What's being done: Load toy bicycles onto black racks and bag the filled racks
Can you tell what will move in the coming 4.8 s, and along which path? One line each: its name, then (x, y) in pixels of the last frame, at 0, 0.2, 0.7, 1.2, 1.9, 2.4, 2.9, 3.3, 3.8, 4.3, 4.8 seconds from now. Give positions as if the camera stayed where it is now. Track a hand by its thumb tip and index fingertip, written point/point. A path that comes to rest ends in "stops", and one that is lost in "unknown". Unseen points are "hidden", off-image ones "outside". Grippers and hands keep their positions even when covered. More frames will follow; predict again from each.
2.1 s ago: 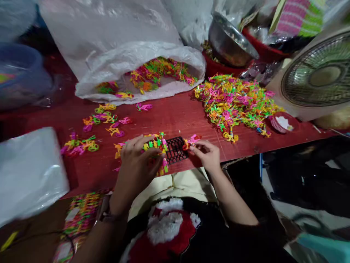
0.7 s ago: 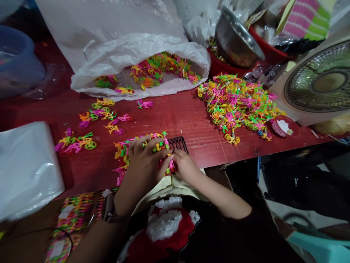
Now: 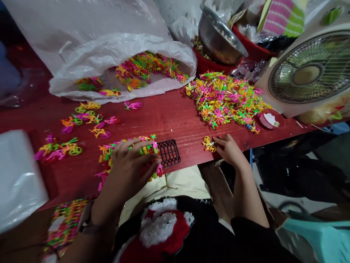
yellow toy bicycle: (209, 144) (199, 143) (164, 142) (159, 144) stops
yellow and pink toy bicycle: hidden hidden hidden hidden hidden (230, 134) (230, 139) (185, 156) (168, 159) (165, 160) (169, 152)
left hand: (157, 162)/(158, 158) (158, 161)/(159, 158) (159, 161)/(157, 156) (157, 161)/(155, 155) (162, 159)/(159, 155) (164, 155)/(161, 153) (165, 155)/(162, 152) (163, 155)/(161, 151) (163, 156)/(164, 150) (161, 152)/(166, 149) (159, 151)/(163, 147)
right hand: (217, 146)/(211, 140) (203, 147)/(202, 145) (166, 148)/(159, 147) (164, 147)/(158, 146) (218, 134)/(219, 125) (220, 140)/(218, 134) (226, 144)/(229, 149) (170, 161)/(171, 156) (168, 158)/(167, 160) stops

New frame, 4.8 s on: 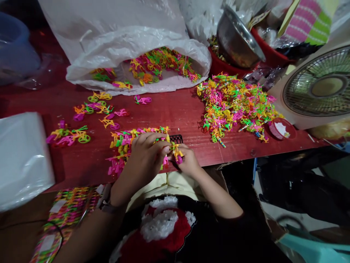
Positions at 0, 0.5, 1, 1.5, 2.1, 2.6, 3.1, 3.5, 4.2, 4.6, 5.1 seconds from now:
yellow and pink toy bicycle: (177, 152) (170, 157) (168, 167) (168, 167) (168, 167) (168, 167) hidden hidden hidden hidden hidden
orange and green toy bicycle: (217, 135) (217, 135) (217, 133) (193, 145) (170, 144) (171, 143) (172, 143) (171, 138) stops
pink toy bicycle with purple wheels: hidden hidden hidden hidden hidden hidden hidden (220, 128) (176, 156) (191, 149) (178, 158)
left hand: (166, 149)/(171, 145) (168, 151)/(171, 145) (165, 156)/(168, 152) (168, 159)/(167, 153) (166, 158)/(167, 154) (167, 156)/(169, 142) (172, 151)/(172, 138) (171, 149)/(169, 136) (168, 157)/(171, 151) stops
right hand: (170, 156)/(170, 158) (172, 158)/(166, 157) (220, 141)/(222, 142) (183, 147)/(186, 144) (174, 149)/(169, 149) (178, 145)/(174, 131) (173, 144)/(171, 137) (219, 132)/(224, 132) (176, 161)/(169, 161) (181, 153)/(185, 151) (173, 161)/(170, 162)

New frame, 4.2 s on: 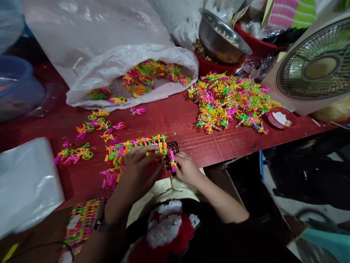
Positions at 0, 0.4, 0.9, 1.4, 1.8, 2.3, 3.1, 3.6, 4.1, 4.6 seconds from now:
pink toy bicycle with purple wheels: (172, 161) (184, 152) (174, 162) (169, 167) (169, 169) hidden hidden hidden hidden hidden
orange toy bicycle with yellow wheels: hidden hidden hidden (206, 127) (206, 130) (203, 131) (202, 129) (184, 151) (184, 145) (168, 145)
green toy bicycle with red wheel: hidden hidden hidden hidden hidden hidden (207, 120) (169, 160) (130, 149) (138, 153)
left hand: (163, 162)/(165, 157) (163, 162)/(164, 157) (164, 162)/(164, 156) (167, 158)/(168, 155) (168, 159)/(171, 155) (163, 161)/(168, 156) (164, 160)/(167, 156) (166, 160)/(171, 142) (144, 149)/(144, 164) (151, 153)/(152, 161)
right hand: (174, 165)/(168, 166) (177, 157)/(181, 154) (172, 166)/(169, 167) (173, 162)/(170, 162) (211, 133)/(211, 132) (209, 133)/(206, 133) (210, 134)/(204, 136) (193, 158)/(183, 165) (176, 153)/(176, 146) (168, 151)/(165, 147)

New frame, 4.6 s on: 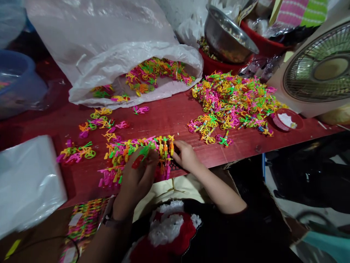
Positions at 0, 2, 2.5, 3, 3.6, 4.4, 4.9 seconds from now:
green toy bicycle with red wheel: (142, 155) hidden hidden (150, 124) (155, 125) (204, 171) (178, 171)
right hand: (171, 152)/(169, 148) (169, 144)/(161, 140) (167, 143)/(167, 145) (169, 139)/(164, 137) (174, 141)/(170, 135) (191, 174)/(188, 170) (178, 173)/(171, 167)

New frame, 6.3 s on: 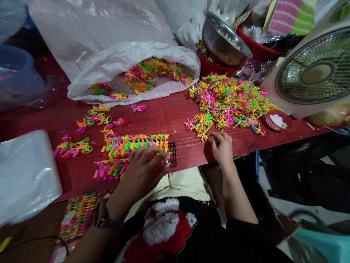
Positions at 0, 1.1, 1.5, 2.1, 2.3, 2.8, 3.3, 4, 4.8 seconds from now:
yellow toy bicycle: (203, 134) (170, 146) (166, 148) (166, 141) stops
green toy bicycle with purple wheels: (218, 138) (218, 138) (218, 138) (218, 136) (213, 139) (182, 146) (176, 159) (168, 162) (165, 164)
left hand: (165, 165)/(168, 156) (165, 161)/(165, 160) (164, 160)/(165, 160) (164, 162)/(165, 160) (166, 157)/(166, 157) (165, 156)/(166, 152) (164, 155)/(165, 152) (168, 153)/(169, 154) (168, 165)/(168, 154)
right hand: (209, 138)/(207, 134) (170, 150)/(167, 149) (167, 149)/(167, 151) (229, 137)/(219, 131) (218, 141)/(214, 139) (174, 151)/(177, 148) (171, 162)/(167, 158) (171, 163)/(165, 161) (199, 121)/(206, 124)

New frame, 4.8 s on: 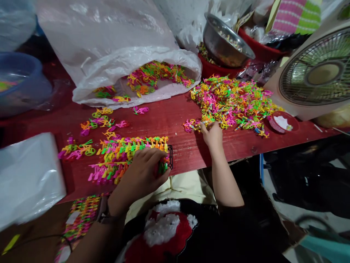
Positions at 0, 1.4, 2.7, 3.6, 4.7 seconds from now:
black plastic rack: (133, 160) (133, 160) (133, 160) (133, 160) (165, 141)
orange and green toy bicycle: (206, 123) (175, 145) (168, 141) (168, 141) hidden
pink toy bicycle with red and yellow wheels: (190, 126) (190, 126) (189, 131) (175, 158) hidden
left hand: (167, 169)/(168, 158) (168, 164)/(168, 159) (167, 159)/(165, 159) (167, 155)/(165, 153) (53, 191)/(43, 187)
right hand: (200, 124)/(207, 126) (169, 148)/(168, 148) (195, 135)/(194, 137) (173, 161)/(169, 162) (165, 177)/(163, 172)

